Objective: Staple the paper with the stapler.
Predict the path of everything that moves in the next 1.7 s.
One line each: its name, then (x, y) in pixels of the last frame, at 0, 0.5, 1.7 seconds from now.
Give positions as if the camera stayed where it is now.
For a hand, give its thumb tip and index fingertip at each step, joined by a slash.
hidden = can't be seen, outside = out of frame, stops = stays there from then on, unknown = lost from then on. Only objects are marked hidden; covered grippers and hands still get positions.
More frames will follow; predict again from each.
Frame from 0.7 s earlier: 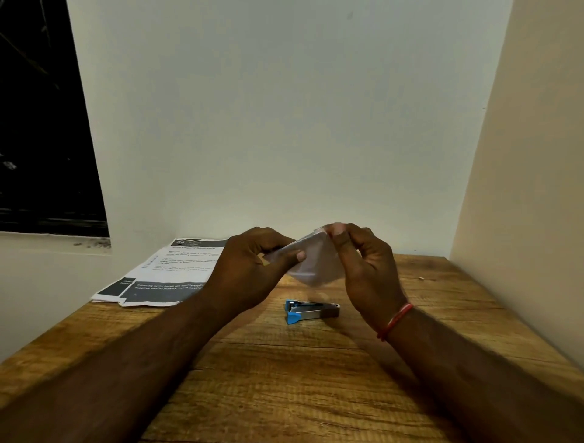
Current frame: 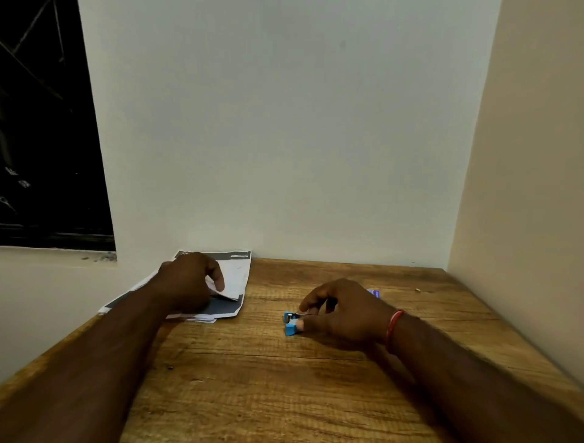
folded white paper: (222, 285) hidden (203, 287)
small blue and silver stapler: (299, 322) (325, 302) (332, 300)
left hand: (202, 299)/(217, 293) (265, 298)/(240, 267) (290, 313)/(277, 271)
right hand: (296, 320)/(301, 309) (317, 309)/(324, 285) (313, 304)/(339, 265)

